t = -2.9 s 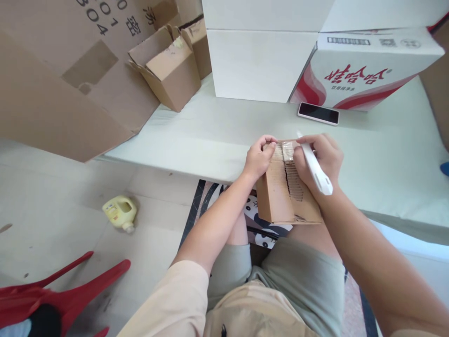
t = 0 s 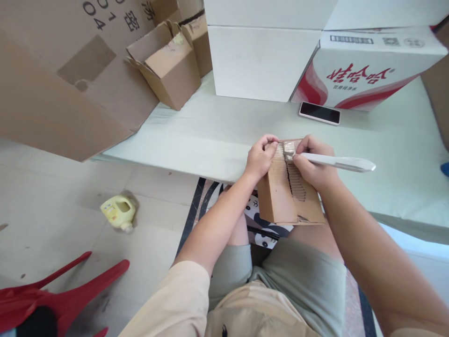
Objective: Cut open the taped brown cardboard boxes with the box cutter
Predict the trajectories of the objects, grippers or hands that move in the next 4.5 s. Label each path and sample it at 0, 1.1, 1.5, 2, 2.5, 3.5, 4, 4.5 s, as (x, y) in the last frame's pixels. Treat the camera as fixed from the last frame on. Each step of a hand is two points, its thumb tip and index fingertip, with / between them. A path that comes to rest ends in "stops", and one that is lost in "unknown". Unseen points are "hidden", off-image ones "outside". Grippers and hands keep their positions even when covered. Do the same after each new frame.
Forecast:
white box cutter: (334, 161) (339, 156) (337, 158) (327, 162) (325, 161) (324, 156) (332, 148) (341, 139)
right hand: (295, 158)/(300, 157) (298, 150)/(294, 154) (295, 152)/(294, 153) (294, 152)/(303, 148) (293, 151)/(299, 149) (288, 148)/(296, 146) unknown

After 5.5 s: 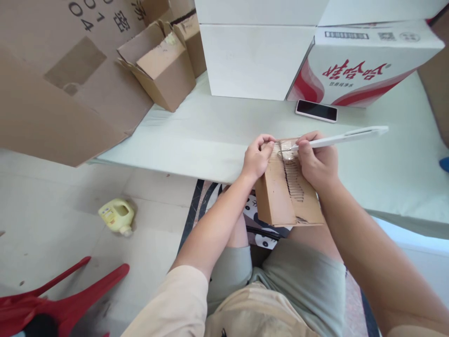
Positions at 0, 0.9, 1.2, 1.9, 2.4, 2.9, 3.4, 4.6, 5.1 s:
white box cutter: (338, 139) (312, 156) (300, 158) (292, 158) (290, 161) (290, 161) (290, 160) (306, 163) (375, 141)
small taped brown cardboard box with torn surface: (288, 185) (288, 186) (288, 186) (287, 186) (287, 187) (286, 187) (286, 187) (294, 185) (303, 189)
left hand: (272, 143)/(274, 144) (272, 143)/(274, 143) (273, 143)/(275, 143) (243, 161)/(242, 151) (243, 161)/(241, 151) (243, 162)/(241, 151) (244, 161)/(241, 151) (250, 133)/(255, 128) (289, 144)/(294, 143)
right hand: (299, 139)/(295, 147) (289, 144)/(288, 145) (285, 151)/(282, 150) (283, 153)/(279, 152) (282, 154)/(277, 152) (281, 154)/(278, 152) (281, 155)/(277, 153) (293, 153)/(289, 153) (340, 144)/(333, 142)

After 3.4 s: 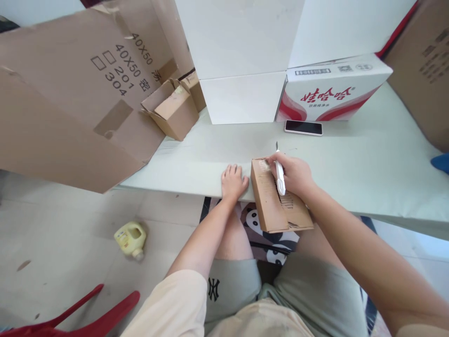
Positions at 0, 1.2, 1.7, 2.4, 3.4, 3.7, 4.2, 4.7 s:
white box cutter: (279, 172) (291, 174) (343, 152) (359, 160) (328, 163) (323, 167) (347, 156) (334, 159)
small taped brown cardboard box with torn surface: (280, 197) (283, 193) (294, 197) (296, 195) (285, 184) (287, 185) (279, 182) (285, 184)
left hand: (244, 177)/(241, 168) (244, 153)/(249, 148) (278, 159)/(282, 158) (275, 160)/(274, 155) (241, 185)/(246, 178) (267, 192)/(262, 175) (290, 189)/(286, 176) (288, 189)/(283, 172)
right hand: (272, 169)/(268, 167) (278, 167)/(276, 167) (315, 156)/(310, 155) (329, 147)/(319, 147) (313, 154)/(313, 158) (307, 158)/(309, 158) (316, 156)/(308, 151) (307, 169)/(311, 175)

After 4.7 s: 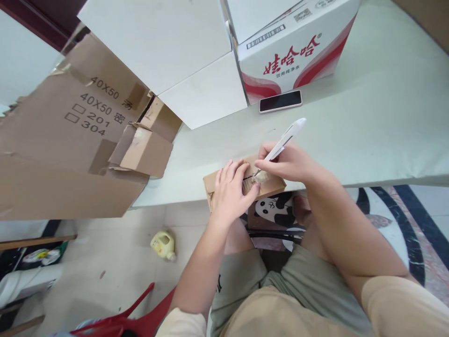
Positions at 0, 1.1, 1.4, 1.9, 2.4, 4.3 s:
white box cutter: (281, 144) (288, 144) (293, 136) (326, 121) (311, 143) (282, 154)
small taped brown cardboard box with torn surface: (245, 182) (244, 180) (245, 180) (245, 179) (244, 180) (230, 159)
right hand: (255, 163)/(264, 167) (267, 161)/(273, 166) (271, 156)/(279, 161) (281, 140)/(294, 150) (273, 129)/(272, 137) (259, 146)/(262, 144)

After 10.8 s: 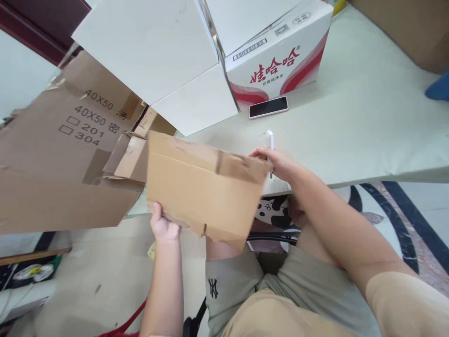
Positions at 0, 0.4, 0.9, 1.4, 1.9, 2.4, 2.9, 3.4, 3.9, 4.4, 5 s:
white box cutter: (271, 150) (262, 151) (405, 106) (324, 141) (277, 160) (267, 164) (268, 166) (252, 166) (258, 176) (260, 158) (261, 155)
small taped brown cardboard box with torn surface: (206, 189) (209, 154) (404, 31) (361, 40) (333, 46) stops
small brown cardboard box with open flaps: (128, 159) (128, 159) (128, 159) (128, 159) (128, 159) (129, 161) (150, 172) (210, 174) (218, 172) (223, 169) (223, 167)
left hand: (157, 200)/(164, 193) (169, 173)/(178, 167) (223, 178)/(220, 169) (223, 178)/(219, 169) (226, 180)/(222, 171) (139, 167)/(133, 163) (141, 183)/(143, 187) (198, 197)/(194, 198) (198, 177)/(194, 177) (222, 184)/(204, 154) (225, 189)/(219, 163)
right hand: (249, 151)/(247, 160) (240, 161)/(243, 158) (381, 99)/(371, 109) unknown

